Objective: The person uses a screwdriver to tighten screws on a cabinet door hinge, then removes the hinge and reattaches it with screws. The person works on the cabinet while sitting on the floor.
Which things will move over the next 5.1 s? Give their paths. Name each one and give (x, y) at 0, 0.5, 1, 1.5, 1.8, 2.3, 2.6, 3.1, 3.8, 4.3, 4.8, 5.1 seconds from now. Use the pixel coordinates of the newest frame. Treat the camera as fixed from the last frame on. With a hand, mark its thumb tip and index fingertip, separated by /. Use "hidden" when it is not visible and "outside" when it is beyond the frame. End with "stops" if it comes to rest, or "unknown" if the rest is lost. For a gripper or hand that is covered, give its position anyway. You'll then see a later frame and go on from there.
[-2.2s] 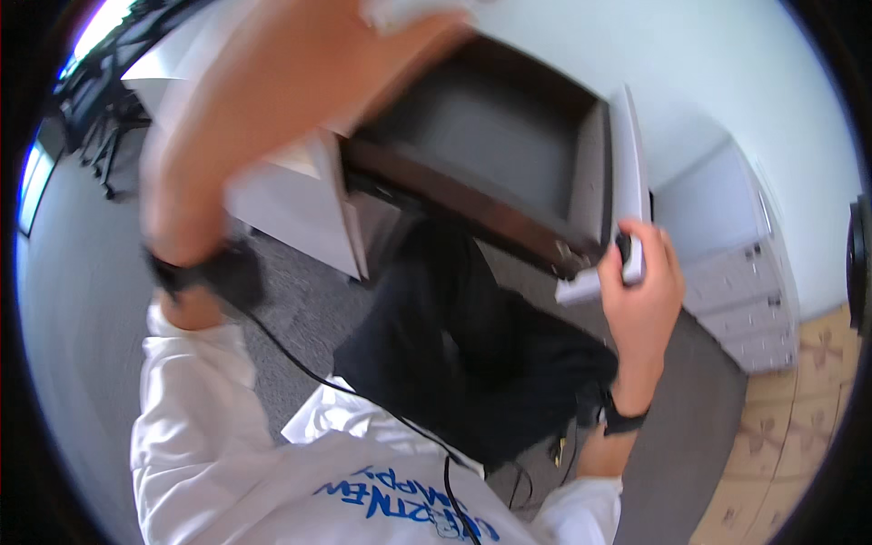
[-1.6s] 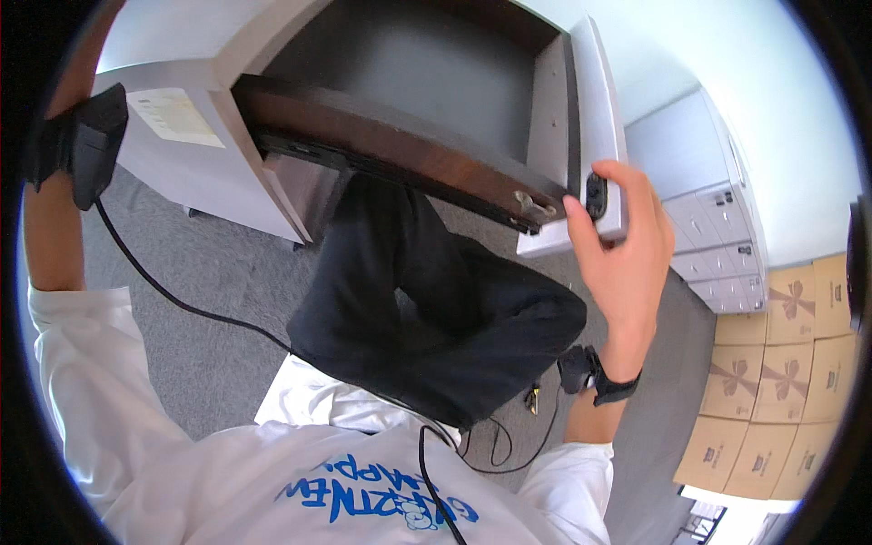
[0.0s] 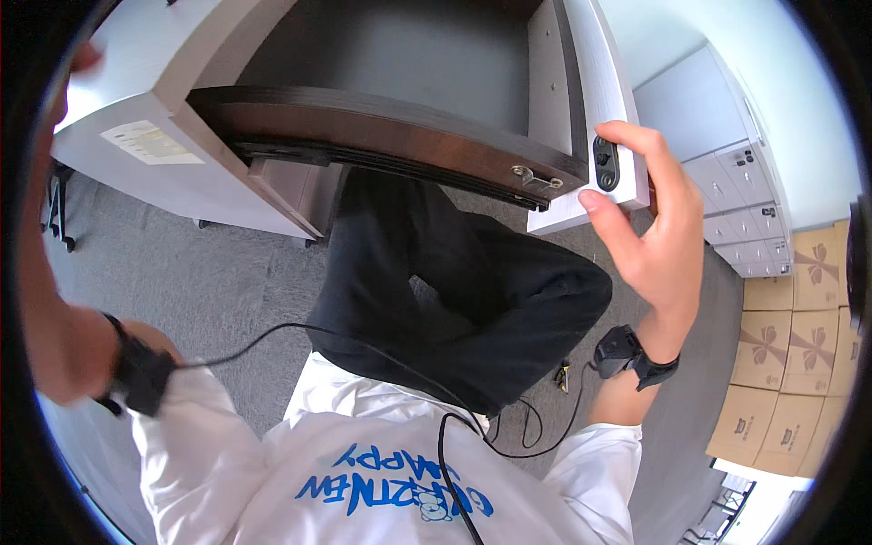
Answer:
black oval lock plate: (606, 163) (610, 167) (619, 172) (634, 169) (632, 166) (632, 166) (632, 164) (632, 162) (627, 168) (635, 156) (620, 144) (622, 148)
small metal screw: hidden hidden (586, 252) (571, 259) (563, 264) (554, 283) hidden hidden hidden hidden hidden hidden
left hand: (135, 156)/(126, 136) (485, 290)/(498, 249) (573, 268)/(594, 189) (587, 270)/(605, 180) (566, 275)/(584, 205) (556, 291)/(577, 242) (553, 295)/(572, 247) (547, 293)/(564, 247) (569, 248)/(561, 210) (572, 193)/(586, 165) (589, 193)/(607, 168) (581, 194)/(599, 165)
right hand: (586, 190)/(607, 136) (620, 216)/(615, 137) (626, 221)/(620, 138) (619, 219)/(633, 131) (619, 211)/(633, 124) (623, 198)/(634, 124) (627, 193)/(634, 119) (630, 194)/(637, 120) (638, 201)/(625, 124) (648, 203)/(635, 141) (627, 193)/(626, 132) (625, 191)/(625, 128)

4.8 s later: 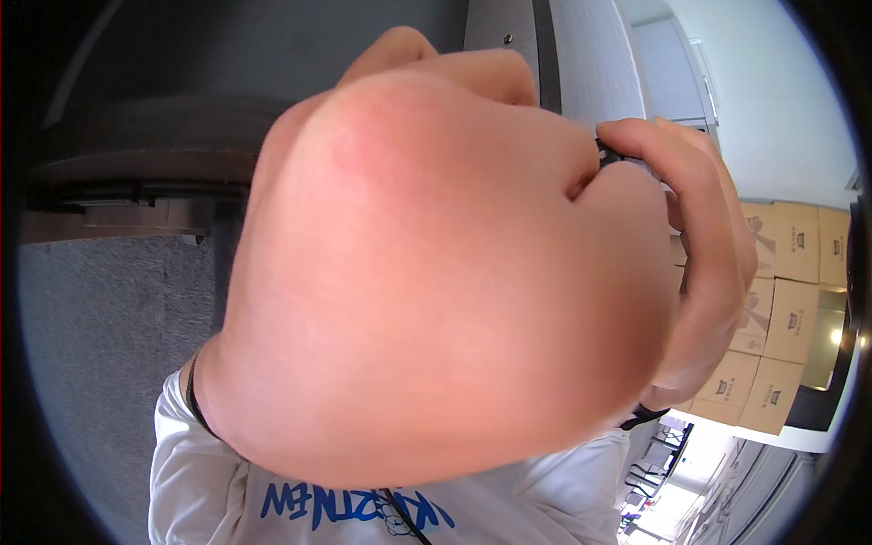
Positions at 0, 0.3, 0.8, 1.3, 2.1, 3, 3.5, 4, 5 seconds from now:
black oval lock plate: (606, 154) (608, 161) (612, 172) (615, 184) hidden (612, 185) stops
left hand: (546, 224)/(586, 200) (533, 227)/(575, 195) (526, 225)/(571, 190) (532, 231)/(571, 192) (545, 223)/(582, 196) (532, 217)/(566, 188) (549, 230)/(585, 204) (550, 237)/(586, 213) (532, 214)/(571, 185)

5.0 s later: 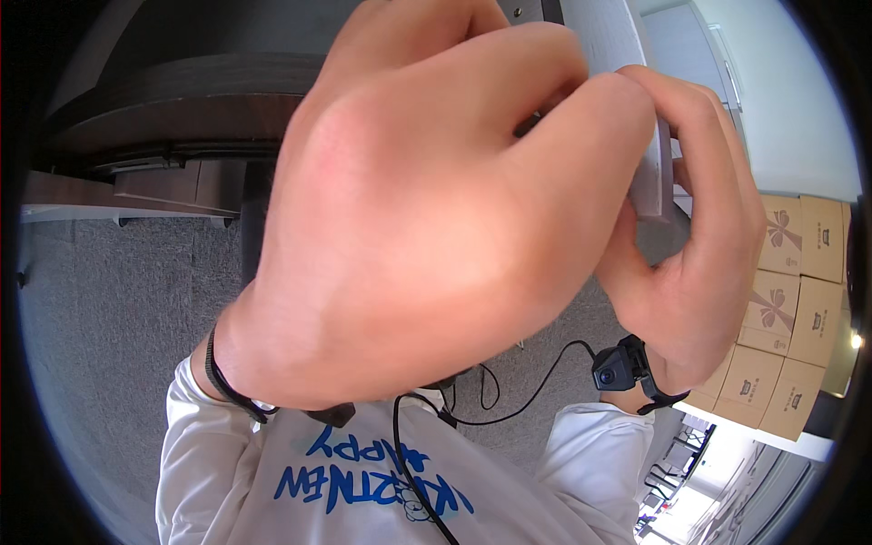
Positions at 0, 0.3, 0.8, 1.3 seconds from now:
left hand: (543, 168)/(578, 133) (542, 170)/(580, 134) (546, 180)/(579, 133) (538, 200)/(573, 134)

